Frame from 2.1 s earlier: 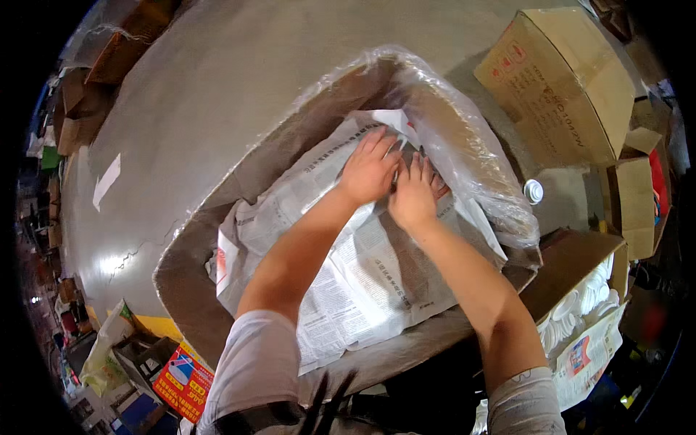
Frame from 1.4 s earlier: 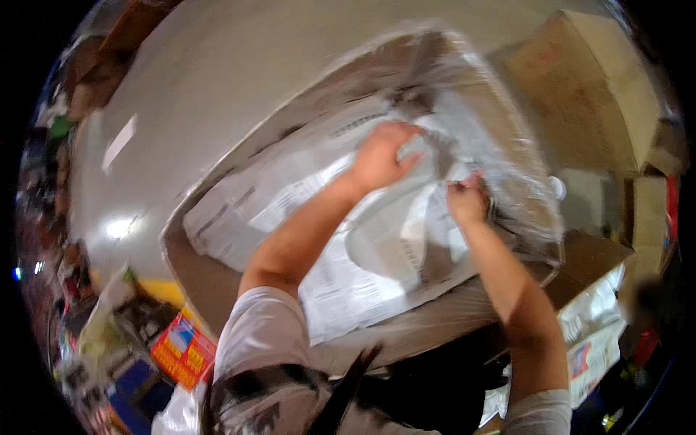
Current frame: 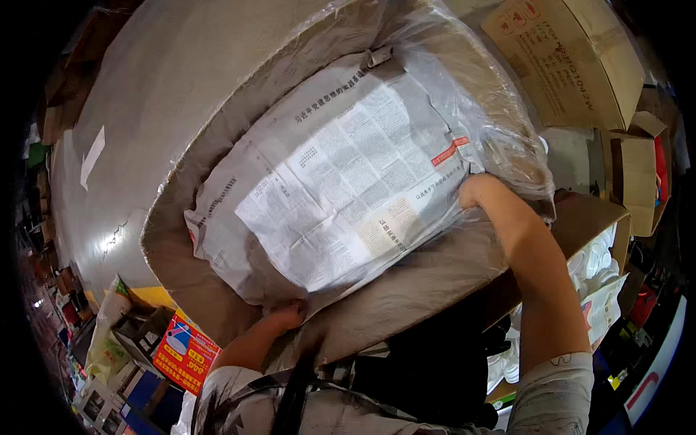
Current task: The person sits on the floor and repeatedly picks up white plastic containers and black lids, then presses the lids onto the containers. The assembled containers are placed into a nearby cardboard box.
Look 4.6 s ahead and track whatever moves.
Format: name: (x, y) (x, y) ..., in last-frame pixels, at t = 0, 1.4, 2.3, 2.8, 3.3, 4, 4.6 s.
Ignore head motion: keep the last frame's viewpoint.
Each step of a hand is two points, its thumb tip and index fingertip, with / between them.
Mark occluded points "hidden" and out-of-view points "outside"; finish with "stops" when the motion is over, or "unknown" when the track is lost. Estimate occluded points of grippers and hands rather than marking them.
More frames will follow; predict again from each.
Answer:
newspaper sheet: (332, 183) (333, 233) stops
black plastic lid: hidden (497, 378) (489, 335) (487, 386) outside outside outside
white plastic container: hidden hidden (463, 407) outside (456, 431) outside outside
left hand: (305, 313)/(299, 304) (483, 409)/(502, 397) (484, 335)/(503, 326) (494, 379)/(495, 376) outside/(457, 433) outside outside
right hand: (474, 205)/(472, 201) (462, 412)/(469, 403) (459, 408)/(468, 401) outside outside/(471, 417) outside outside

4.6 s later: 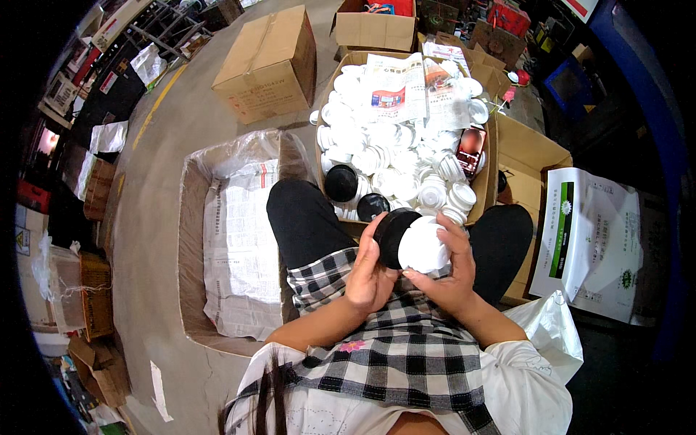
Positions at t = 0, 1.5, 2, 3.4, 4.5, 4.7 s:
black plastic lid: (396, 236) (408, 241) (339, 216) (299, 324) hidden hidden
white plastic container: (424, 246) (417, 251) (342, 219) (299, 322) hidden hidden
black plastic lid: (373, 208) (373, 208) (373, 208) (373, 208) (391, 194) (384, 217)
white plastic container: hidden hidden hidden (441, 203) (451, 234) (450, 217)
left hand: (372, 239)/(386, 213) (420, 267)/(403, 231) (342, 233)/(315, 210) (289, 332)/(290, 326) (382, 191)/(378, 183) (367, 204)/(370, 202)
right hand: (410, 272)/(441, 230) (445, 219)/(418, 221) (418, 189)/(399, 194) (452, 198)/(448, 187) (472, 221)/(448, 215) (477, 205)/(439, 198)

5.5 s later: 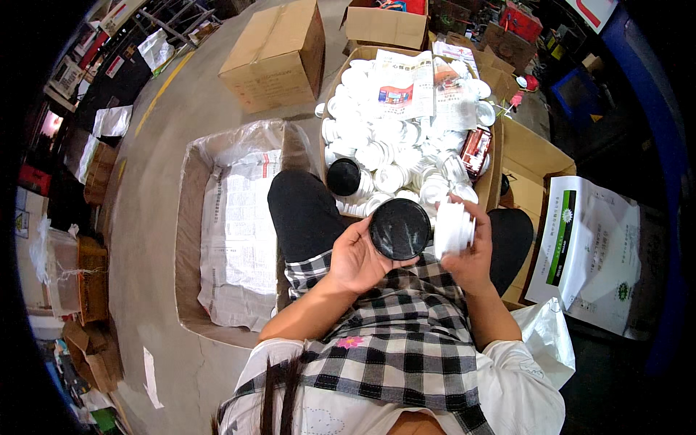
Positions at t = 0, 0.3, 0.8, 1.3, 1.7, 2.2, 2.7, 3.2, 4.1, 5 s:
black plastic lid: (399, 229) (394, 237) (399, 236) (394, 236) (407, 233) (385, 227) (228, 301) (265, 313) (256, 318) (256, 318)
white plastic container: (452, 231) (424, 252) (415, 247) (408, 244) (416, 243) (396, 232) (231, 297) (264, 310) (255, 315) (255, 315)
black plastic lid: (344, 176) (344, 176) (344, 176) (344, 176) (344, 176) (344, 176) (344, 177) (364, 179) (391, 180) (350, 238)
left hand: (371, 219)/(402, 210) (364, 218)/(402, 220) (378, 230)/(407, 230) (410, 249)/(402, 220) (416, 256)/(407, 220) (394, 245)/(382, 215) (230, 298)/(224, 299) (265, 310)/(264, 313) (301, 222)/(296, 207) (323, 228)/(357, 221)
right hand: (440, 258)/(463, 200) (424, 279)/(430, 235) (414, 273)/(421, 231) (405, 272)/(412, 229) (437, 213)/(417, 212) (417, 196)/(395, 201) (349, 175)/(352, 158) (377, 191)/(379, 182) (406, 186)/(400, 187) (409, 188)/(411, 181)

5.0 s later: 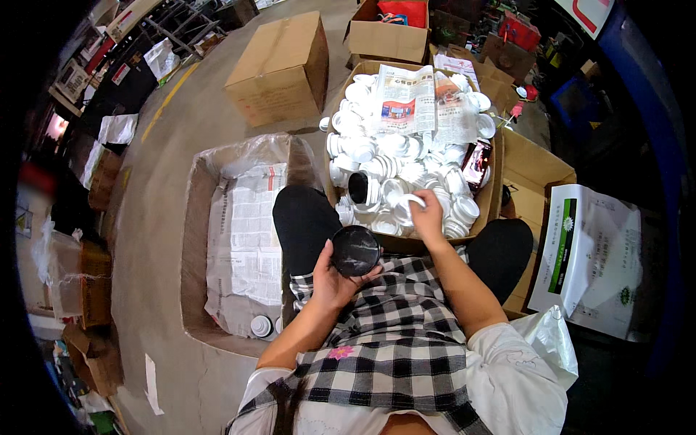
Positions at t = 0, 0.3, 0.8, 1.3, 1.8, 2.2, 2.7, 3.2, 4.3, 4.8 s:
black plastic lid: (355, 250) (365, 245) (374, 245) (367, 248) (381, 241) (385, 242) (381, 243) (392, 246) (208, 303) (246, 320)
white plastic container: (409, 209) (414, 217) (406, 235) (418, 237) (419, 242) (402, 248) (398, 249) (401, 253) (209, 299) (245, 319)
black plastic lid: (358, 187) (358, 187) (358, 187) (358, 187) (358, 187) (358, 187) (358, 187) (358, 187) (357, 188) (419, 174)
left hand: (328, 240)/(361, 234) (334, 234)/(371, 226) (345, 235)/(374, 221) (340, 234)/(367, 232) (354, 237)/(378, 227) (371, 251)/(381, 229) (372, 253)/(380, 232) (401, 266)/(386, 236) (208, 302)/(202, 303) (243, 320)/(239, 324)
right hand: (411, 202)/(414, 194) (423, 206)/(418, 198) (417, 245)/(407, 213) (422, 245)/(421, 216) (414, 259)/(428, 219) (397, 272)/(416, 231) (394, 275)/(411, 233) (437, 231)/(414, 216) (359, 181)/(372, 171) (434, 170)/(437, 166)

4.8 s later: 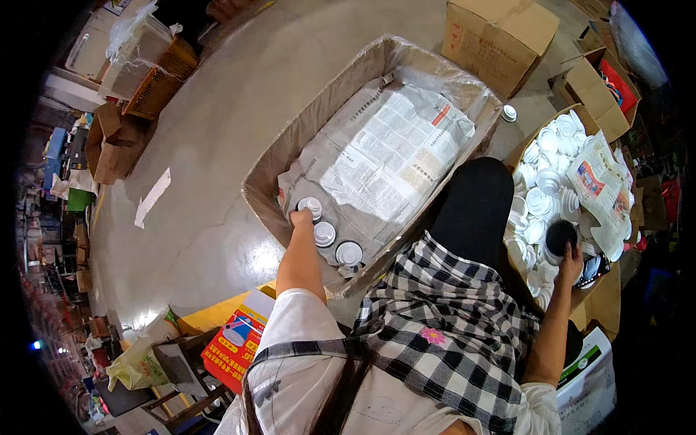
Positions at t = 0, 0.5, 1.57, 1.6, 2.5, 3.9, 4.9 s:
black plastic lid: (561, 238) (574, 279) (569, 281) (569, 281) (567, 281) (535, 287) (547, 296)
white plastic container: hidden hidden hidden hidden hidden (511, 307) (561, 310)
left hand: (305, 206)/(296, 207) (334, 222)/(330, 216) (332, 241)/(329, 223) (332, 241)/(329, 222) (326, 236)/(320, 223) (526, 284)/(530, 277) (529, 258)/(546, 277)
right hand: (568, 244)/(570, 241) (581, 287)/(580, 285) (577, 287)/(577, 285) (576, 288)/(577, 286) (575, 289)/(574, 287) (537, 285)/(534, 282) (571, 324)/(569, 300)

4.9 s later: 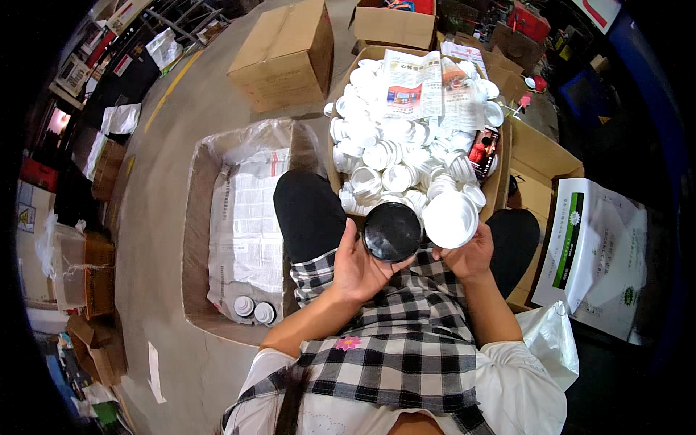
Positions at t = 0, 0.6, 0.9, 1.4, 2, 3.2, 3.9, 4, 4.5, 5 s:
black plastic lid: (391, 232) (389, 238) (386, 243) (382, 246) (382, 247) (391, 230) (228, 300) (227, 304) (226, 309) (222, 304)
white plastic container: (450, 220) (429, 241) (419, 242) (405, 246) (398, 250) (393, 229) (226, 297) (226, 302) (226, 307) (224, 301)
left hand: (351, 219)/(393, 214) (357, 224)/(394, 222) (356, 223)/(396, 224) (364, 231)/(397, 229) (371, 238)/(396, 234) (386, 230)/(388, 221) (225, 299)/(231, 304) (225, 298)/(232, 304) (222, 296)/(219, 303) (227, 242)/(214, 241)
right hand: (477, 219)/(450, 205) (433, 268)/(433, 227) (432, 268)/(425, 235) (420, 270)/(408, 238) (413, 275)/(401, 244) (448, 190)/(415, 190) (466, 198)/(463, 201) (468, 202)/(464, 206) (443, 213)/(438, 217) (554, 209)/(546, 207)

